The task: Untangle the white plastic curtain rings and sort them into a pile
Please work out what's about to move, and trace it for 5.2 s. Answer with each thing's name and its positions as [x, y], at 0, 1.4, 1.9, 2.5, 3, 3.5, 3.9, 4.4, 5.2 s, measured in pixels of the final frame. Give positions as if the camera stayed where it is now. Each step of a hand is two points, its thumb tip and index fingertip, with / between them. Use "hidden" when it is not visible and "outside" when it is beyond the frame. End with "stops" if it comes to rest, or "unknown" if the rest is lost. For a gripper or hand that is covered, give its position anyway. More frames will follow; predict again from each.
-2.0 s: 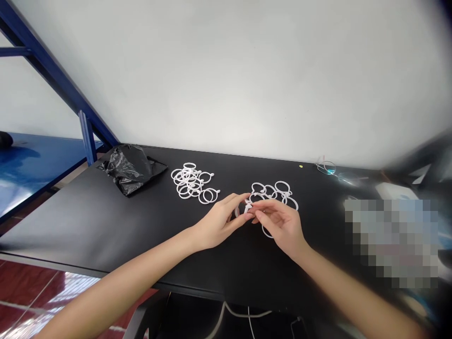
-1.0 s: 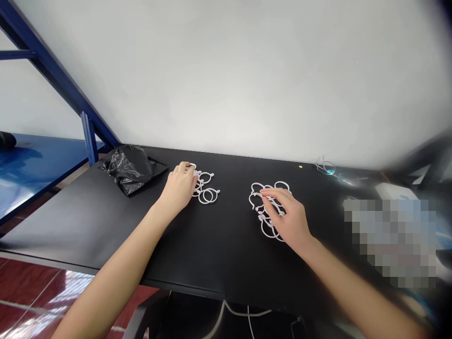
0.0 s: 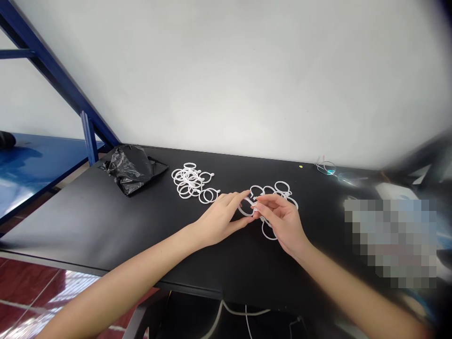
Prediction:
white plastic curtain ring: [246, 206] [196, 175] hidden hidden hidden hidden hidden hidden hidden
white plastic curtain ring: [256, 191] [256, 191] [250, 203] [253, 200] [246, 213] [242, 214] hidden hidden hidden
white plastic curtain ring: hidden hidden hidden hidden hidden hidden [255, 199] [259, 198] [269, 188]
left hand: [252, 219]/[253, 193] [200, 178]/[198, 168] [202, 178]/[199, 169] [242, 212]/[245, 190] [250, 225]/[256, 202] [248, 225]/[254, 208] [203, 179]/[200, 169] [208, 177]/[201, 165] [238, 205]/[245, 193]
right hand: [258, 204]/[257, 200] [257, 206]/[253, 200] [253, 211]/[247, 209] [257, 203]/[255, 199] [251, 216]/[249, 212] [254, 215]/[250, 210] [257, 208]/[253, 204] [259, 205]/[254, 203] [276, 185]/[274, 184]

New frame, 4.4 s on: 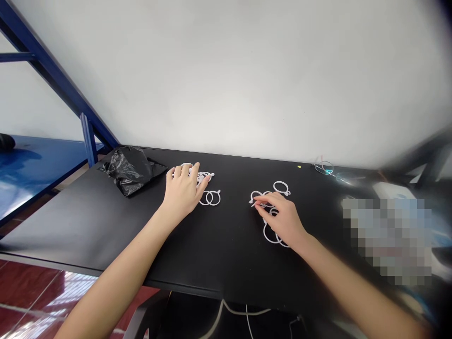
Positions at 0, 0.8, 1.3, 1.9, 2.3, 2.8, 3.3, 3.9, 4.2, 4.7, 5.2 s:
white plastic curtain ring: hidden [259, 204] [250, 222] [239, 217] [239, 214] [233, 217] [238, 218] stops
white plastic curtain ring: hidden [259, 197] [251, 209] [252, 202] [252, 203] [263, 204] [256, 206] [247, 211] [245, 211] [242, 210] [240, 205]
white plastic curtain ring: [258, 198] [267, 188] [258, 197] [259, 198] [260, 198] [266, 198] [258, 201] [249, 221] [246, 216] [248, 207] [255, 208]
left hand: [207, 178]/[200, 166] [237, 205]/[243, 193] [254, 226]/[257, 202] [251, 210]/[253, 212] [246, 202]/[248, 209] [243, 207]/[244, 214] [249, 222]/[252, 213] [250, 208]/[247, 213] [247, 204]/[247, 210] [247, 204]/[248, 208] [243, 200]/[243, 205]
right hand: [257, 205]/[253, 203] [274, 185]/[272, 184] [265, 194]/[262, 193] [260, 197]/[252, 195] [257, 203]/[254, 200] [273, 197]/[263, 190] [260, 200]/[255, 200] [256, 207]/[250, 202] [250, 212]/[249, 200] [252, 209]/[252, 209] [257, 203]/[255, 200]

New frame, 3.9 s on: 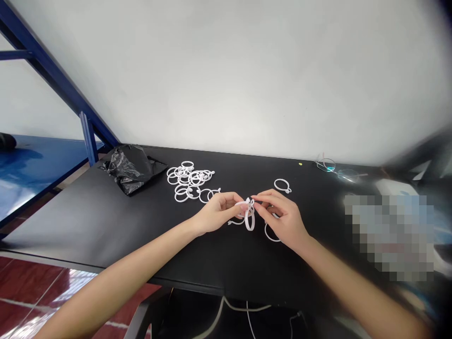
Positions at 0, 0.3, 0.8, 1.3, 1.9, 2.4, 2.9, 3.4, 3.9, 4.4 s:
white plastic curtain ring: [250, 218] [247, 214] [249, 205] [256, 206] [265, 196] [252, 211] [241, 218] [246, 217] [211, 182] hidden
left hand: [251, 206]/[247, 211] [248, 202]/[248, 207] [247, 202]/[248, 206] [244, 197]/[244, 203] [243, 214]/[253, 213] [248, 206]/[250, 208] [249, 207]/[251, 214] [250, 218]/[244, 226] [222, 183]/[217, 180] [221, 184]/[221, 179]
right hand: [256, 205]/[250, 200] [251, 210]/[249, 198] [253, 207]/[253, 207] [258, 200]/[255, 198] [268, 189]/[265, 189] [255, 206]/[255, 205] [252, 214]/[252, 213] [250, 217]/[249, 217] [246, 222]/[242, 210] [247, 220]/[245, 225]

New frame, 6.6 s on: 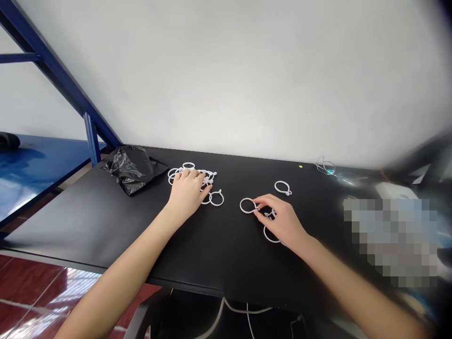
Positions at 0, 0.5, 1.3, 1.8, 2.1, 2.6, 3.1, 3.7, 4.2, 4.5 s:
white plastic curtain ring: [248, 205] [236, 216] [230, 198] hidden hidden hidden hidden hidden hidden hidden
white plastic curtain ring: [282, 186] [282, 186] [282, 186] [282, 186] [280, 186] [237, 209] [238, 209] hidden hidden hidden
white plastic curtain ring: [287, 237] [287, 237] [287, 237] [287, 237] [287, 237] [287, 237] [287, 237] [287, 237] [287, 237] [278, 223]
left hand: [209, 185]/[205, 178] [247, 230]/[248, 208] [238, 206]/[242, 191] [211, 187]/[209, 179] [212, 186]/[210, 178] [249, 221]/[251, 198] [250, 220]/[247, 206] [216, 183]/[214, 173] [210, 182]/[208, 177] [226, 192]/[229, 188]
right hand: [257, 210]/[252, 205] [251, 217]/[245, 217] [259, 209]/[257, 196] [281, 190]/[281, 184] [283, 193]/[281, 192] [255, 216]/[246, 213] [253, 216]/[248, 217] [261, 206]/[257, 206] [280, 232]/[274, 210] [273, 219]/[272, 208]

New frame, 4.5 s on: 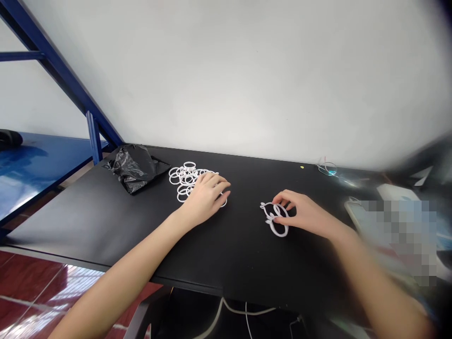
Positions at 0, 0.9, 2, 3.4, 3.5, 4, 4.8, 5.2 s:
white plastic curtain ring: [274, 215] [258, 213] [245, 215] hidden hidden hidden hidden hidden
white plastic curtain ring: [280, 223] [265, 217] hidden [266, 215] [265, 214] [267, 213] [254, 220] [247, 218]
white plastic curtain ring: [279, 211] [261, 205] [261, 201] stops
white plastic curtain ring: [278, 227] [257, 223] hidden [256, 225] [256, 225] [253, 220] stops
left hand: [228, 191]/[231, 187] [254, 209]/[253, 210] [244, 211]/[242, 224] [253, 231]/[255, 218] [255, 238]/[256, 227] [250, 230]/[246, 224] [250, 213]/[252, 221] [255, 220]/[260, 212]
right hand: [275, 219]/[274, 208] [253, 217]/[252, 207] [253, 224]/[244, 224] [262, 202]/[268, 204] [260, 204]/[269, 208] [266, 206]/[267, 210] [258, 213]/[253, 205] [255, 211]/[256, 213]

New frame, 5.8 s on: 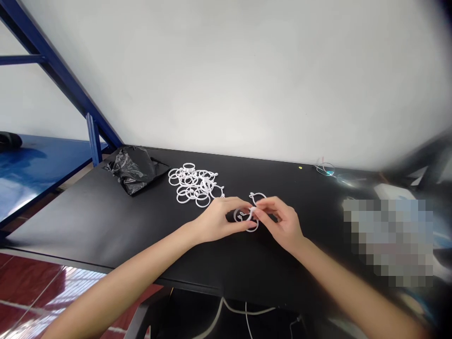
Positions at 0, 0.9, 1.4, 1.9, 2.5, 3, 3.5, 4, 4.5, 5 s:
white plastic curtain ring: [243, 215] [214, 190] hidden hidden hidden hidden hidden hidden hidden hidden
white plastic curtain ring: [259, 201] [255, 195] [247, 205] [247, 211] [242, 204] hidden hidden hidden hidden hidden
white plastic curtain ring: [249, 223] [249, 223] [249, 223] [249, 223] [249, 223] [251, 219] [251, 212] [247, 212] [214, 182] hidden
left hand: [254, 225]/[255, 210] [232, 192]/[230, 181] [251, 215]/[253, 196] [253, 222]/[257, 205] [246, 212]/[250, 194] [213, 183]/[212, 179] [252, 226]/[256, 202] [252, 223]/[256, 206] [223, 190]/[222, 177] [195, 179]/[192, 164]
right hand: [257, 211]/[257, 206] [259, 205]/[258, 208] [254, 217]/[252, 213] [259, 212]/[255, 207] [258, 213]/[255, 202] [248, 223]/[243, 213] [255, 211]/[252, 210] [258, 211]/[257, 213] [261, 207]/[263, 193] [236, 212]/[243, 184]

